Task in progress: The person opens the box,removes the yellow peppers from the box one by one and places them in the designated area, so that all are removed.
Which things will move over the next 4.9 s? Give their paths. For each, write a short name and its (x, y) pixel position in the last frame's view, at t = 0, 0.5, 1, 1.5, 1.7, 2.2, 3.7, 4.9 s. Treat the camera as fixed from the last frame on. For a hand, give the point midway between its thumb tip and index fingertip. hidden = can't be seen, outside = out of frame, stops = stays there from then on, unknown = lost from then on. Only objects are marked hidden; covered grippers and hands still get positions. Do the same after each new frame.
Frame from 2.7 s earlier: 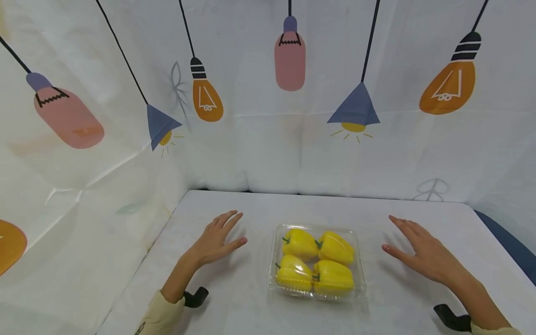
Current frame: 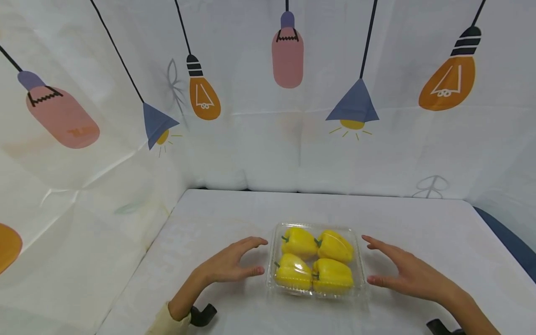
left hand: (266, 258) (268, 266) (268, 271) (269, 272) (270, 272) (268, 273) (268, 271) (269, 276)

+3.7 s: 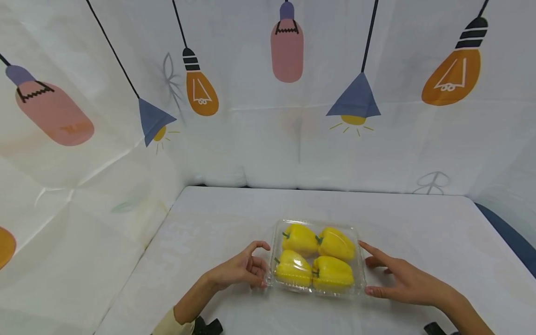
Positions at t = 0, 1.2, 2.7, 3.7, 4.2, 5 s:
right hand: (366, 267) (365, 266) (372, 291) (374, 304) (372, 302) (377, 290)

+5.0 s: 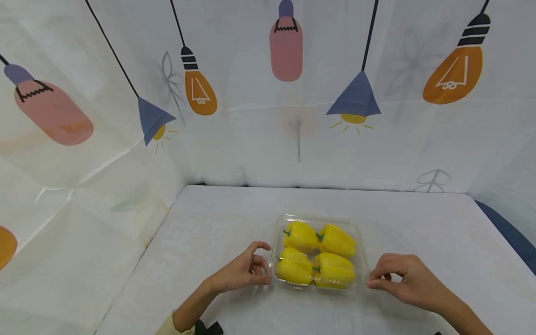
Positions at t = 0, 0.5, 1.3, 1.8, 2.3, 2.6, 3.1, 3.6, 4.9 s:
clear plastic hinged box lid: (319, 248) (322, 233) (323, 206) (320, 193) (319, 189) (318, 189) (317, 193) (315, 201) (314, 203)
right hand: (375, 289) (385, 263) (384, 215) (372, 191) (361, 201) (361, 204) (358, 207) (354, 212) (360, 217)

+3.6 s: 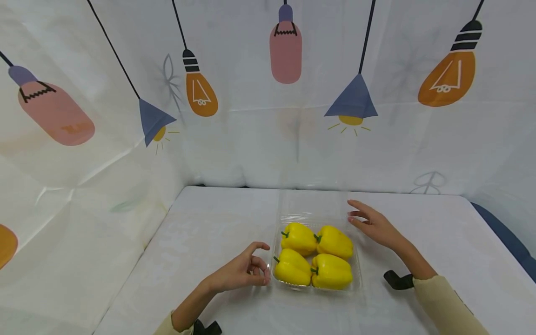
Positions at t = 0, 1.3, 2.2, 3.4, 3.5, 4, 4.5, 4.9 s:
right hand: (352, 212) (358, 218) (358, 228) (347, 255) (346, 259) (340, 271) (332, 275) (330, 275)

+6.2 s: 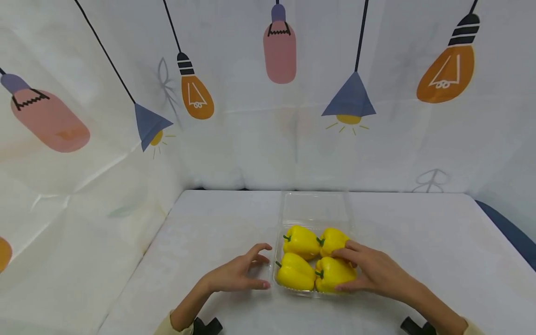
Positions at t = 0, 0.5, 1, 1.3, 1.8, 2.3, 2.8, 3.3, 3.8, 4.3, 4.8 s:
yellow bell pepper: (336, 274) (336, 276) (336, 276) (335, 275) (335, 275) (337, 274) (336, 272) (341, 268) (351, 256) (365, 245) (376, 241)
right hand: (335, 279) (335, 279) (336, 277) (334, 279) (332, 278) (334, 276) (337, 269) (343, 265) (356, 256) (371, 245) (382, 240)

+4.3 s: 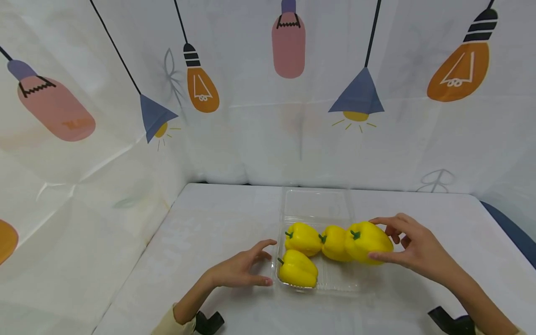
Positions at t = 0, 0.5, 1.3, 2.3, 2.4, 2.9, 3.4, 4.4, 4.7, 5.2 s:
yellow bell pepper: (368, 244) (380, 240) (388, 238) (387, 244) (386, 244) (386, 244) (386, 244) (385, 244) (381, 241) (381, 241)
right hand: (375, 244) (386, 239) (395, 235) (397, 241) (395, 241) (395, 240) (394, 241) (391, 241) (391, 242) (396, 238)

